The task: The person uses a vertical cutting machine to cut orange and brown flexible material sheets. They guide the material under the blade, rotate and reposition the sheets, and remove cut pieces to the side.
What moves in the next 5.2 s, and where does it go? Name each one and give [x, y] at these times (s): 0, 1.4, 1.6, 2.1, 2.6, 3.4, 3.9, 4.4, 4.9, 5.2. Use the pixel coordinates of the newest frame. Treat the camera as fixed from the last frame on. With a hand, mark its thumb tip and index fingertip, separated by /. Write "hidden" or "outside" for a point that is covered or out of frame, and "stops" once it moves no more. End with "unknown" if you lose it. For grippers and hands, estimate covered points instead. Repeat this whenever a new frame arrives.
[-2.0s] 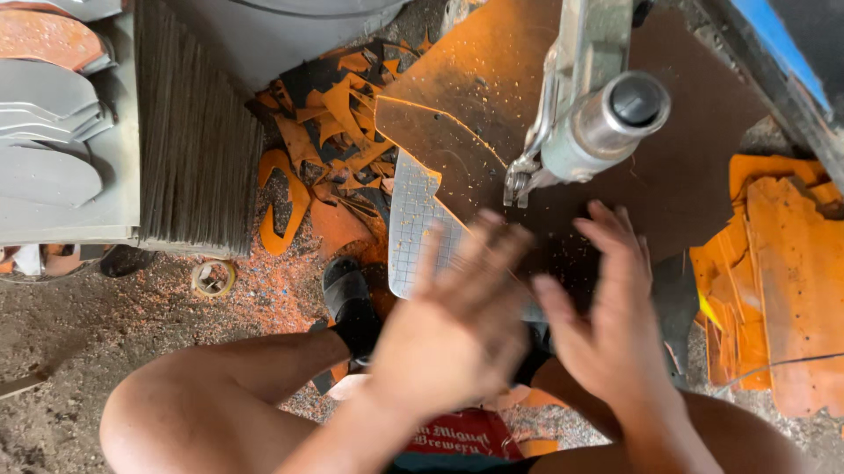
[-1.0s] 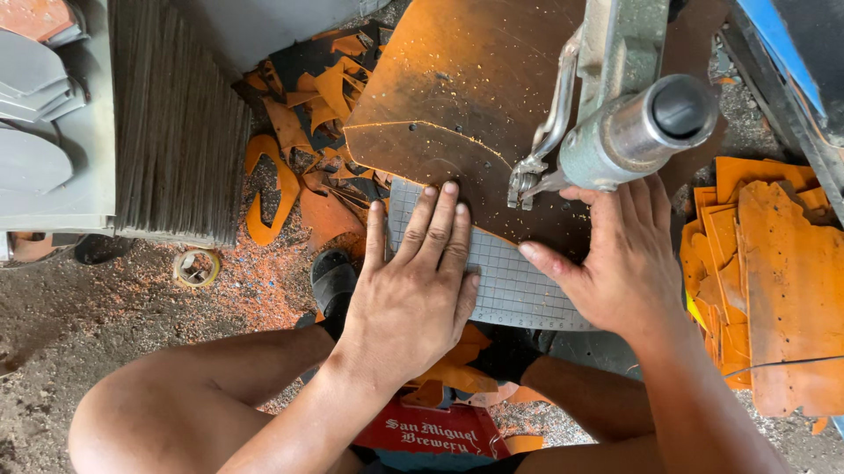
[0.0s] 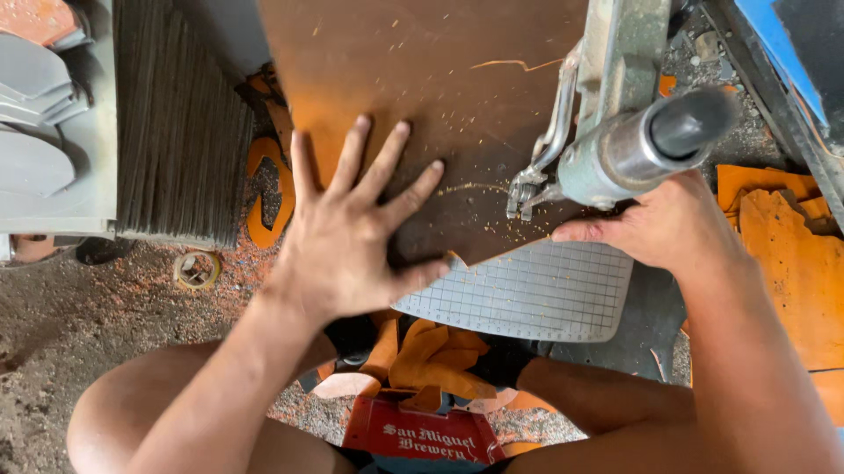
large brown and orange sheet: [455, 112] [410, 117] [413, 110] [415, 99] [440, 69] [467, 69] [647, 204] [605, 297] [597, 299] [598, 294]
rounded brown cut piece: hidden hidden hidden hidden hidden [454, 303] [433, 377] hidden hidden hidden
left hand: [446, 269]/[436, 169] [476, 259]/[443, 196] [476, 250]/[446, 187] [477, 232]/[452, 172] [477, 219]/[458, 150] [401, 350]/[424, 294] [630, 365]/[588, 268] [518, 447]/[517, 320] [493, 414]/[506, 324] [503, 412]/[512, 316]
right hand: [557, 240]/[584, 174] [576, 183]/[586, 159] [580, 174]/[588, 149] [591, 157]/[600, 133] [611, 141]/[623, 122] [608, 147]/[658, 91] [584, 363]/[597, 349] [691, 286]/[721, 243] [685, 280]/[706, 243] [691, 269]/[714, 228]

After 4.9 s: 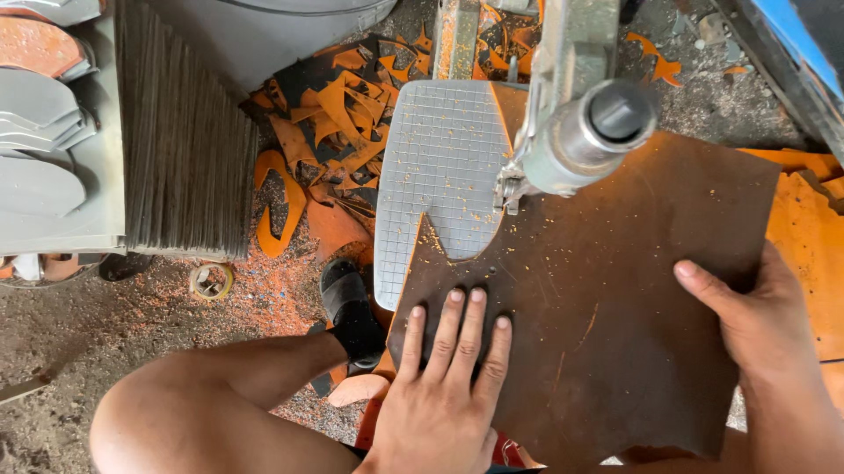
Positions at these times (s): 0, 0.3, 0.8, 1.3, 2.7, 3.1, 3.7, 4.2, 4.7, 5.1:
large brown and orange sheet: [593, 290] [594, 285] [598, 282] [603, 268] [561, 285] [543, 280] [540, 269] [524, 268] [524, 272] [497, 267]
left hand: [492, 409]/[499, 318] [502, 407]/[506, 310] [508, 411]/[508, 307] [507, 402]/[517, 300] [435, 275]/[447, 198] [421, 234]/[455, 166] [420, 213]/[454, 147] [419, 163]/[443, 101] [544, 375]/[530, 317] [459, 402]/[487, 319]
right hand: [685, 266]/[707, 228] [691, 255]/[714, 212] [691, 250]/[718, 199] [690, 231]/[709, 190] [642, 361]/[691, 249] [624, 363]/[663, 298] [618, 350]/[654, 290] [578, 365]/[620, 280] [597, 289]/[602, 201] [619, 264]/[617, 202]

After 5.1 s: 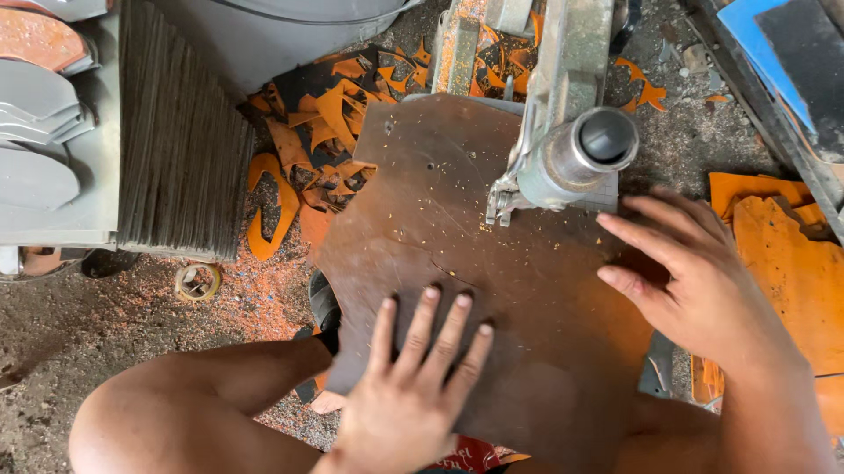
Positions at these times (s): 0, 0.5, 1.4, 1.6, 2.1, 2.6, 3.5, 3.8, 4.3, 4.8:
large brown and orange sheet: [488, 276] [431, 254] [419, 233] [418, 235] [420, 233] [415, 237] [424, 228] [424, 226] [429, 237] [436, 237]
left hand: [447, 408]/[477, 327] [392, 408]/[405, 315] [479, 415]/[437, 304] [483, 414]/[438, 301] [482, 410]/[437, 300] [482, 409]/[439, 299] [461, 418]/[431, 295] [411, 405]/[413, 287] [395, 410]/[410, 290] [405, 399]/[414, 279]
right hand: [604, 277]/[604, 218] [562, 358]/[576, 295] [536, 401]/[542, 342] [549, 391]/[548, 335] [540, 393]/[546, 334] [540, 389]/[545, 332] [517, 401]/[530, 343] [465, 409]/[494, 353] [449, 427]/[486, 370] [455, 411]/[489, 357]

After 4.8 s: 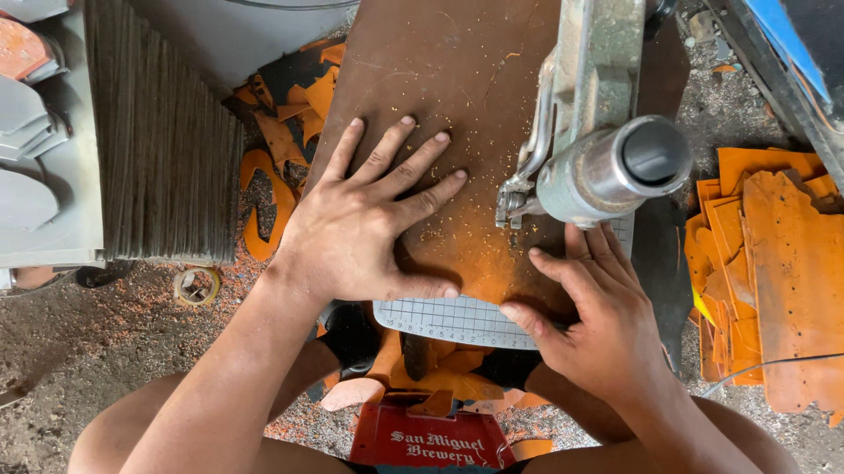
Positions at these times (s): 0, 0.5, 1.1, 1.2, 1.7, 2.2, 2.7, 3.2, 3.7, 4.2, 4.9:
large brown and orange sheet: [481, 132] [482, 130] [486, 132] [487, 131] [497, 134] [513, 143] [529, 137] [604, 148] [616, 158] [625, 162] [653, 188]
left hand: [458, 298]/[460, 179] [460, 293]/[459, 176] [461, 289]/[461, 169] [457, 288]/[461, 168] [432, 276]/[471, 154] [439, 260]/[451, 172] [434, 241]/[466, 162] [442, 226]/[479, 152] [451, 212]/[494, 148] [462, 195]/[503, 134] [485, 173]/[520, 113]
right hand: [506, 310]/[537, 255] [511, 303]/[539, 252] [509, 302]/[541, 249] [509, 301]/[541, 250] [483, 297]/[519, 253] [546, 285]/[545, 238] [543, 262]/[543, 231] [535, 274]/[552, 229] [517, 282]/[543, 238] [527, 269]/[550, 233] [514, 287]/[548, 248]

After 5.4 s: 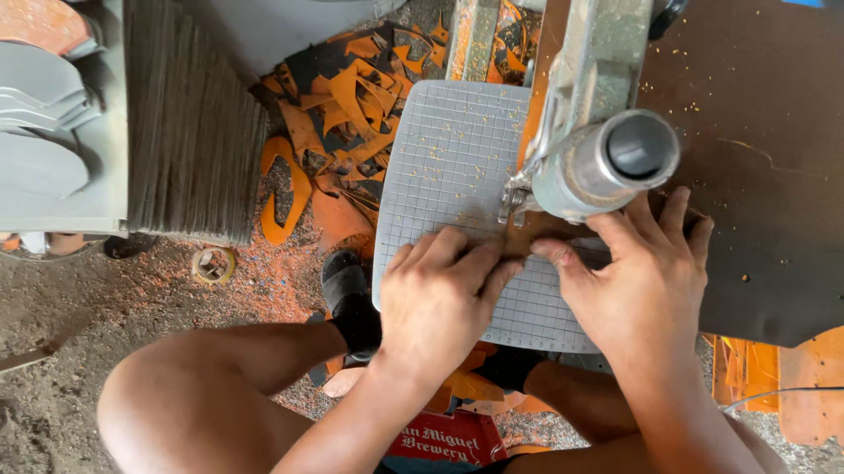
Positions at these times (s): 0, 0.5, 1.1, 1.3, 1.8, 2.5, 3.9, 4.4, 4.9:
large brown and orange sheet: [719, 165] [737, 189] [734, 214] [726, 226] [721, 231] [718, 228] [746, 222] [748, 223] [751, 214]
left hand: [517, 270]/[497, 251] [507, 253]/[504, 242] [487, 242]/[487, 230] [460, 232]/[478, 225] [487, 218]/[471, 199] [490, 205]/[473, 184] [482, 212]/[482, 206] [486, 204]/[483, 197] [489, 192]/[487, 181]
right hand: [535, 248]/[581, 202] [553, 267]/[593, 214] [550, 287]/[562, 213] [531, 293]/[557, 222] [531, 276]/[556, 215] [534, 264]/[559, 203] unknown

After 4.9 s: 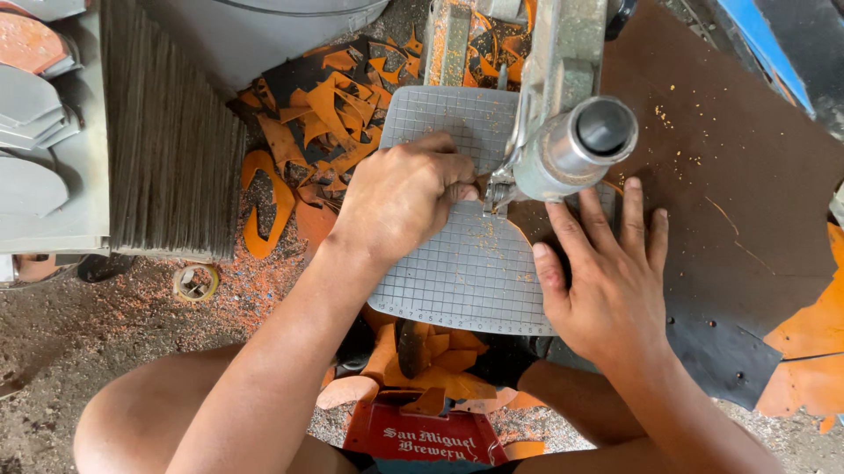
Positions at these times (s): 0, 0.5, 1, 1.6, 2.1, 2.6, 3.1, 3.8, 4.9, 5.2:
large brown and orange sheet: [705, 198] [706, 161] [690, 147] [504, 116] [422, 155] [428, 149] [429, 126] [430, 129] [432, 120] [437, 113]
narrow brown cut piece: hidden [491, 155] [493, 171] [385, 380] stops
left hand: [471, 190]/[468, 181] [447, 176]/[469, 141] [433, 200]/[442, 161] [415, 205]/[423, 120] [457, 321]/[419, 244] [468, 316]/[434, 200] [459, 294]/[436, 179] [456, 298]/[441, 186] [457, 293]/[443, 183] [460, 289]/[443, 178]
right hand: [540, 250]/[554, 197] [564, 229]/[575, 169] [677, 268]/[757, 247] [655, 107]/[698, 45] [531, 317]/[527, 293] [532, 313]/[523, 289] [517, 296]/[514, 275] [522, 304]/[511, 285] [528, 304]/[515, 287] [521, 299]/[517, 281]

